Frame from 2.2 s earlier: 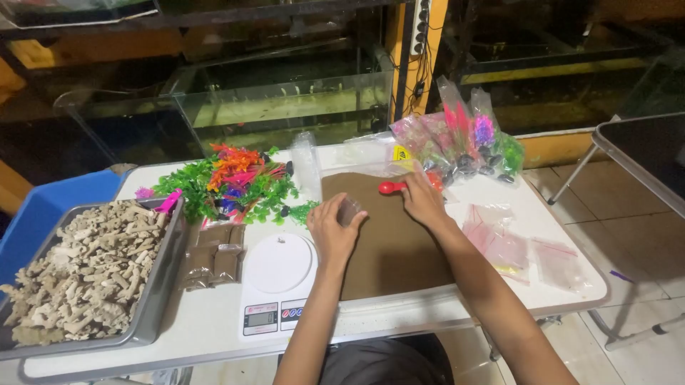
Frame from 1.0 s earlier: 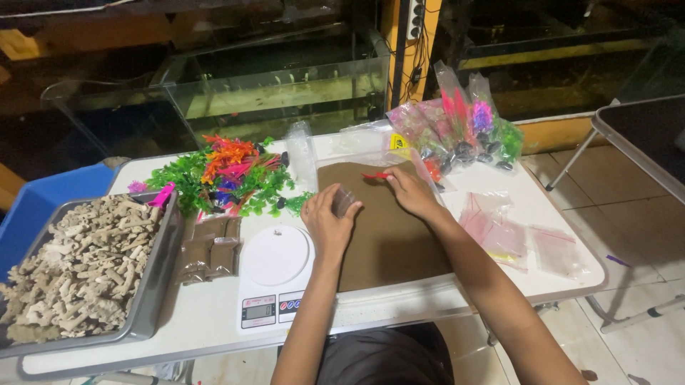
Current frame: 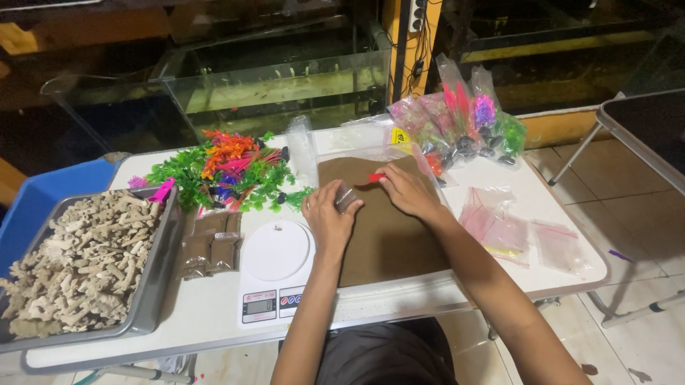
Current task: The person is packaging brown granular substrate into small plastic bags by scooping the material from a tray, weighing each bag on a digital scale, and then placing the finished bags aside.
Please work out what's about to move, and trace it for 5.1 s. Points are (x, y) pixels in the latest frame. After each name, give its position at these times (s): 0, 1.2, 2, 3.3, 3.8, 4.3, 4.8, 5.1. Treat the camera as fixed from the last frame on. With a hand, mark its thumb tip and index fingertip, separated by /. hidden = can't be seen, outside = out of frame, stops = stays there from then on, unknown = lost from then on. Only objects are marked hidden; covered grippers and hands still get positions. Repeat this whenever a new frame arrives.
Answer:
red plastic scoop: (375, 179) (359, 185) (389, 168) (387, 182) stops
right hand: (381, 178)/(377, 176) (373, 182)/(368, 179) (395, 171)/(396, 167) (393, 184)/(397, 181) (388, 187)/(390, 185) stops

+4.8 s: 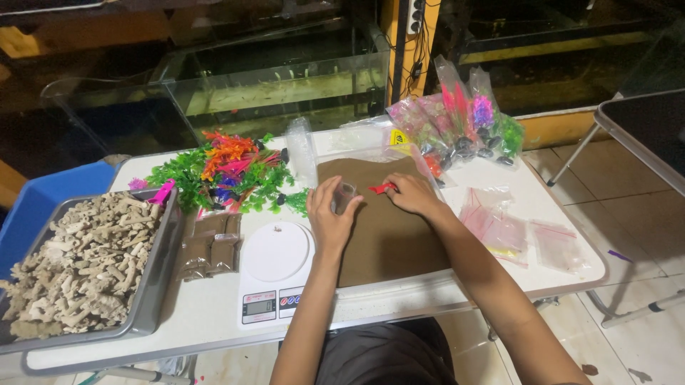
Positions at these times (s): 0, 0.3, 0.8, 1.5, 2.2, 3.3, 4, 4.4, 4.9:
red plastic scoop: (382, 189) (382, 187) (375, 182) (379, 176) (381, 175) (369, 183) (356, 185) (376, 166) (383, 173)
left hand: (364, 199)/(340, 177) (363, 199)/(340, 177) (363, 198)/(340, 176) (364, 198)/(340, 176) (364, 200)/(339, 178) (364, 203)/(342, 180) (364, 203)/(343, 180) (357, 196)/(337, 177) (334, 200)/(332, 173)
right hand: (385, 189)/(386, 189) (386, 187)/(386, 188) (386, 182)/(384, 184) (384, 180)/(384, 179) (386, 181)/(386, 178) (375, 184)/(370, 180) (371, 184)/(370, 180) (384, 172)/(386, 165) (389, 176)/(395, 175)

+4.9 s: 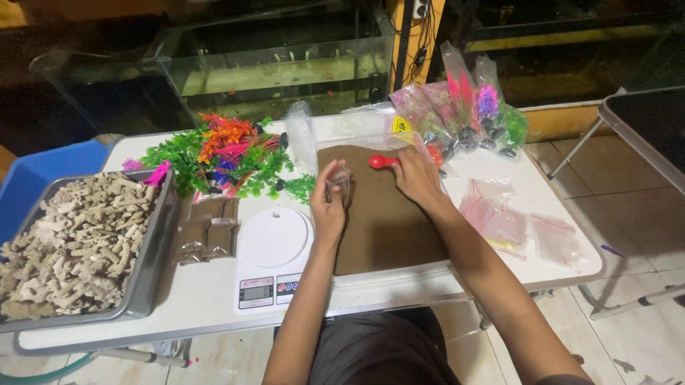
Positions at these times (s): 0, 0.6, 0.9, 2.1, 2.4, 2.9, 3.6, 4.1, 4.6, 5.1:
red plastic scoop: (385, 161) (393, 164) (395, 166) (387, 172) (386, 174) (383, 175) (379, 170) (381, 160) (382, 160) (376, 172)
left hand: (337, 188)/(335, 160) (352, 184)/(346, 160) (358, 185)/(349, 161) (364, 186)/(345, 161) stops
right hand: (392, 164)/(398, 163) (400, 167)/(407, 163) (403, 169)/(409, 165) (393, 175)/(401, 173) (392, 176)/(397, 175) (388, 178)/(393, 177) (387, 172)/(391, 173) (388, 166)/(389, 165) (388, 167)/(388, 162) (382, 176)/(382, 171)

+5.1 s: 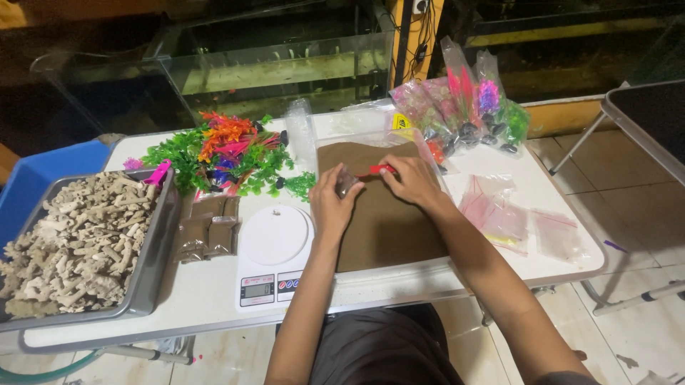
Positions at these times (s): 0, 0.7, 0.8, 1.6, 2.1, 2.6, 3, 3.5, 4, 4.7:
red plastic scoop: (377, 169) (359, 170) (365, 162) (397, 146) (396, 161) (397, 155) (395, 163) (385, 170) (381, 165) (382, 161)
right hand: (383, 173)/(383, 167) (374, 170)/(372, 165) (374, 165)/(373, 157) (407, 154)/(405, 146) (406, 163)/(401, 156) (407, 160)/(402, 149) (406, 166)/(405, 159) (392, 173)/(388, 166) (389, 166)/(384, 161) (391, 164)/(383, 160)

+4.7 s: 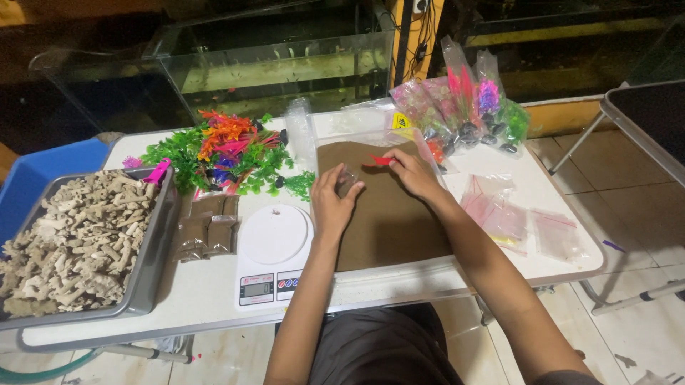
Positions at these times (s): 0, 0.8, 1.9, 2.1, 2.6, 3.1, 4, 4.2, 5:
red plastic scoop: (382, 161) (370, 175) (381, 158) (382, 160) (388, 160) (396, 161) (385, 169) (388, 165) (376, 156)
right hand: (391, 164)/(382, 160) (379, 175)/(372, 171) (394, 162)/(391, 156) (393, 163)/(392, 158) (394, 165)/(397, 160) (403, 167)/(406, 161) (392, 172)/(391, 168) (395, 169)/(397, 169) (387, 160)/(381, 156)

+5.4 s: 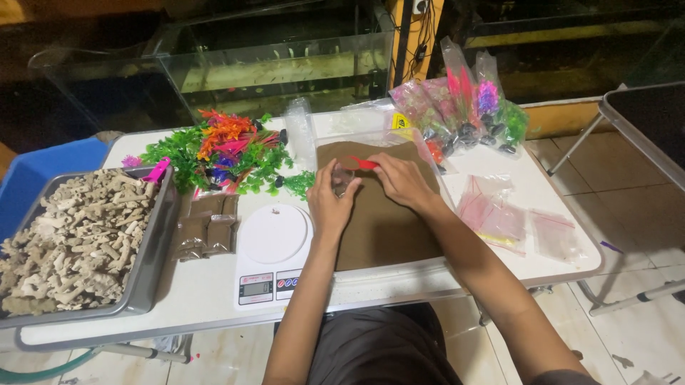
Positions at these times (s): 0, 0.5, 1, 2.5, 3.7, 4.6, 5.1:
red plastic scoop: (366, 165) (364, 170) (366, 157) (383, 171) (381, 154) (369, 169) (359, 174)
right hand: (375, 166)/(368, 161) (372, 171)/(365, 166) (377, 162)/(373, 154) (389, 174)/(392, 172) (391, 159)/(388, 157) (376, 169)/(371, 164) (370, 173)/(370, 168)

